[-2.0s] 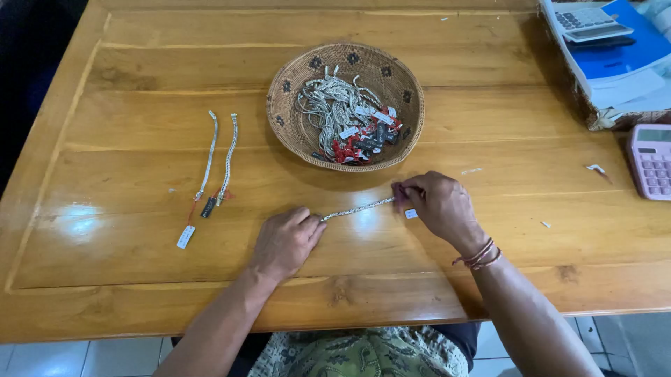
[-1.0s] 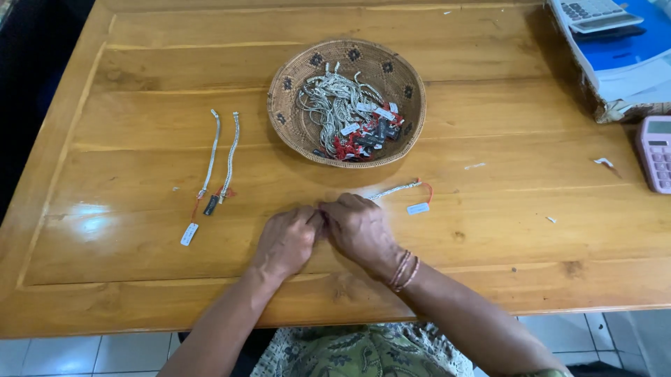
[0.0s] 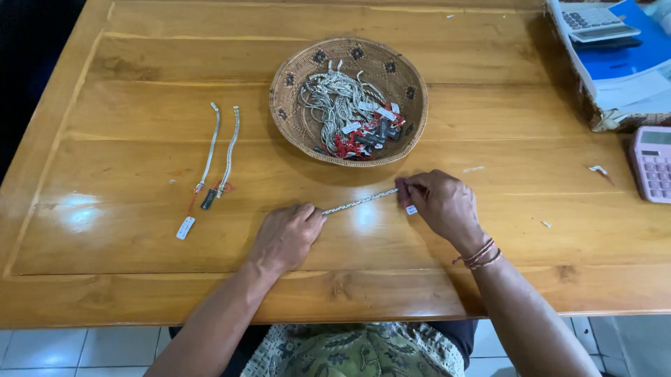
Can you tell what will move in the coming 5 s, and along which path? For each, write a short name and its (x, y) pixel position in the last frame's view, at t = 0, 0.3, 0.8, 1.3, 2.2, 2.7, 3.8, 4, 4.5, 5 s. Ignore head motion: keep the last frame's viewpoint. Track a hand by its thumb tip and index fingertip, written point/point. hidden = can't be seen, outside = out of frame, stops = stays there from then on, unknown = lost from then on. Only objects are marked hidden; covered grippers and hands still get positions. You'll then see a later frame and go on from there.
silver chain bracelet with white tag: (365, 200) (363, 201) (351, 203) (339, 205) (366, 204) (351, 207) (361, 209) (364, 209) (364, 209) (344, 207)
maroon polishing cloth: (403, 193) (386, 198) (363, 200) (342, 207) (403, 195) (366, 204) (347, 218) (333, 208) (354, 214) (372, 208)
left hand: (321, 224)/(316, 225) (324, 219)/(320, 199) (319, 215)/(313, 222) (318, 215)/(310, 223) (316, 215)/(311, 220) (312, 207)/(313, 199) (336, 208)/(334, 205) (325, 200)/(328, 200) (328, 224)/(324, 205) (307, 213)/(306, 209)
right hand: (407, 191)/(405, 185) (394, 194)/(391, 184) (367, 203)/(366, 202) (343, 208)/(342, 206) (411, 196)/(406, 190) (377, 205)/(374, 189) (352, 216)/(353, 214) (364, 201)/(361, 210) (365, 204)/(357, 206) (370, 190)/(373, 200)

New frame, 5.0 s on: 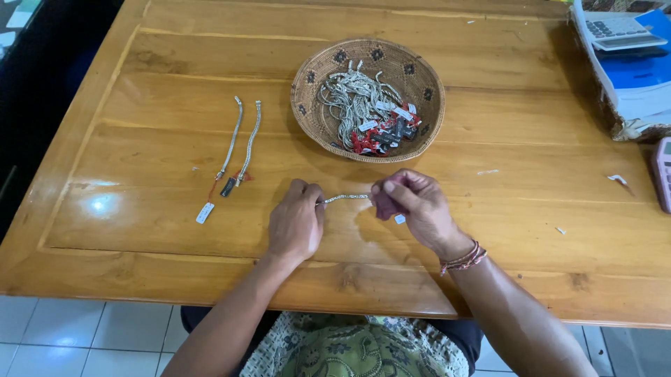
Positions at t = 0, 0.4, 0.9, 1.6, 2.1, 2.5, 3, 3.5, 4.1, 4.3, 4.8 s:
silver chain bracelet with white tag: (360, 197) (348, 189) (353, 168) (375, 166) (364, 177) (368, 181) (374, 182) (368, 179) (365, 181) (365, 174) (377, 176)
maroon polishing cloth: (386, 202) (360, 190) (380, 182) (383, 186) (382, 182) (381, 177) (386, 177) (381, 179) (376, 187) (375, 193) (383, 187)
left hand: (321, 206)/(320, 203) (342, 187)/(342, 179) (341, 165)/(348, 169) (372, 184)/(377, 186) (377, 181)/(374, 196) (378, 195)/(381, 198) (386, 196)/(386, 200) (377, 194)/(376, 200) (375, 191)/(379, 189) (377, 187)/(380, 198) (380, 193)/(385, 195)
right hand: (385, 184)/(387, 194) (344, 199)/(345, 195) (367, 181)/(367, 177) (375, 178)/(377, 173) (374, 179)/(377, 186) (380, 171)/(382, 185) (382, 174)/(381, 192) (368, 180)/(378, 192) (370, 189)/(369, 161) (375, 178)/(373, 184) (387, 166)/(377, 184)

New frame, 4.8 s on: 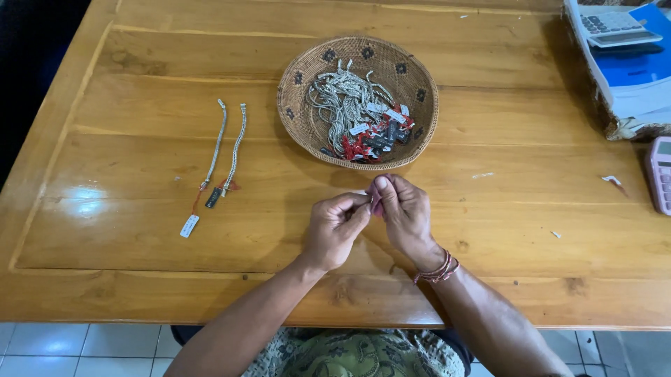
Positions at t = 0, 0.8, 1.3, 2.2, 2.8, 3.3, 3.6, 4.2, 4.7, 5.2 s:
silver chain bracelet with white tag: (370, 200) (366, 206) (360, 203) (374, 208) (358, 212) (372, 206) (372, 203) (376, 209) (357, 208) (371, 209)
maroon polishing cloth: (376, 198) (372, 191) (389, 180) (381, 196) (374, 194) (382, 188) (386, 187) (384, 185) (396, 173) (384, 189)
left hand: (373, 206)/(378, 207) (366, 202)/(370, 203) (359, 201)/(363, 198) (376, 208)/(380, 207) (366, 199)/(371, 208) (371, 203)/(376, 207) (368, 201)/(375, 208) (376, 205)/(379, 219) (356, 194)/(367, 197) (370, 202)/(379, 217)
right hand: (380, 176)/(369, 195) (366, 185)/(364, 199) (394, 167)/(377, 170) (382, 171)/(375, 196) (366, 186)/(365, 199) (380, 175)/(369, 193) (381, 177)/(377, 205) (381, 175)/(372, 196) (393, 169)/(383, 188) (380, 178)/(366, 194)

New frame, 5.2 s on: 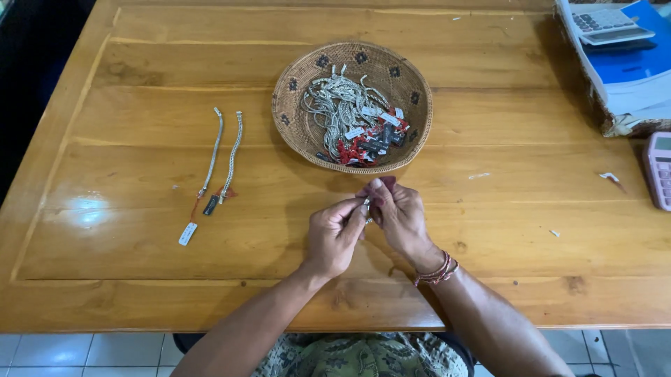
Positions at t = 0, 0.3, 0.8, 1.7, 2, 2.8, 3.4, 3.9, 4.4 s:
silver chain bracelet with white tag: (366, 212) (367, 217) (358, 217) (362, 221) (365, 213) (365, 214) (360, 217) (358, 227) (359, 227)
maroon polishing cloth: (379, 192) (373, 195) (367, 200) (361, 196) (372, 192) (379, 195) (386, 185) (368, 201) (369, 206)
left hand: (365, 205)/(374, 220) (364, 206)/(369, 224) (362, 206)/(369, 217) (352, 204)/(366, 212) (364, 209)/(373, 220) (364, 208)/(373, 222) (358, 203)/(371, 211) (357, 204)/(360, 215) (361, 202)/(363, 220)
right hand: (375, 181)/(361, 197) (368, 185)/(362, 206) (357, 191)/(359, 208) (360, 194)/(357, 191) (372, 192)/(375, 206) (372, 190)/(371, 207) (387, 178)/(375, 192) (366, 199)/(365, 195) (366, 200)/(364, 203)

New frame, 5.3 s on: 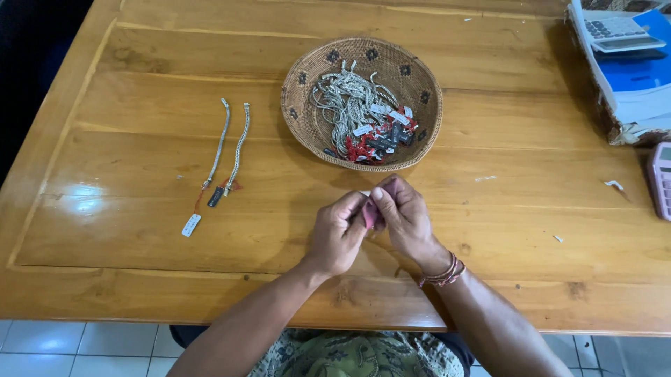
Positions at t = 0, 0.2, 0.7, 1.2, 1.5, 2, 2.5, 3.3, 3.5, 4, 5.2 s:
silver chain bracelet with white tag: (373, 228) (370, 227) (373, 224) (369, 228) (371, 222) (365, 213) (369, 206) (374, 228) (377, 226) (371, 231) hidden
maroon polishing cloth: (374, 208) (371, 207) (373, 205) (370, 203) (370, 202) (405, 188) (377, 213) (367, 210) (367, 204) (366, 212) (368, 203)
left hand: (374, 203)/(376, 221) (372, 199)/(375, 219) (372, 202)/(376, 214) (368, 205)/(368, 219) (370, 208)/(373, 217) (362, 196)/(372, 207) (365, 200)/(372, 221) (368, 197)/(377, 216) (369, 200)/(376, 222) (369, 199)/(379, 216) (376, 209)/(373, 230)
right hand: (377, 190)/(371, 200) (375, 190)/(369, 197) (381, 188)/(375, 191) (373, 196)/(373, 200) (375, 198)/(372, 197) (417, 168)/(407, 184) (375, 201)/(372, 194) (376, 197)/(371, 198) (378, 194)/(371, 196) (371, 198)/(369, 198) (380, 186)/(369, 207)

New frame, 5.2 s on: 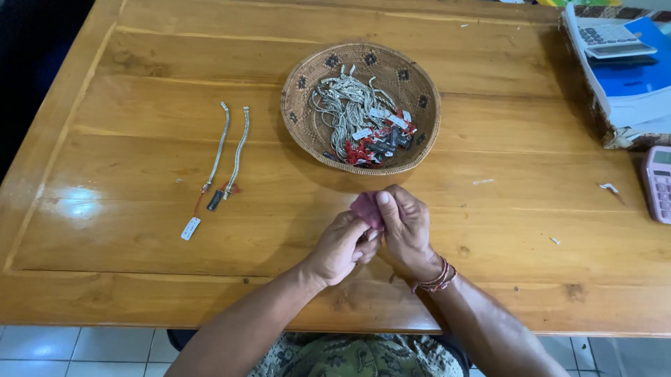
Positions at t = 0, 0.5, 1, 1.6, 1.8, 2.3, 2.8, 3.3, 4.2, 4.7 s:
silver chain bracelet with white tag: hidden (367, 253) (360, 249) (355, 246) (356, 247) (361, 244) (371, 237) (371, 243) (354, 236) (372, 241)
maroon polishing cloth: (368, 208) (374, 212) (373, 208) (384, 212) (368, 208) (369, 200) (380, 194) (381, 198) (386, 194) (375, 197)
left hand: (376, 215)/(373, 236) (371, 206)/(368, 234) (363, 206)/(363, 230) (357, 202)/(355, 230) (364, 205)/(360, 233) (366, 206)/(374, 222) (373, 216)/(367, 233) (369, 217)/(364, 230) (354, 203)/(365, 202) (364, 214)/(373, 186)
right hand: (380, 192)/(369, 213) (373, 209)/(372, 204) (376, 209)/(369, 205) (392, 199)/(377, 197) (375, 207)/(365, 203) (376, 204)/(367, 206) (377, 198)/(377, 214) (371, 212)/(373, 194) (389, 194)/(379, 194) (363, 205)/(358, 212)

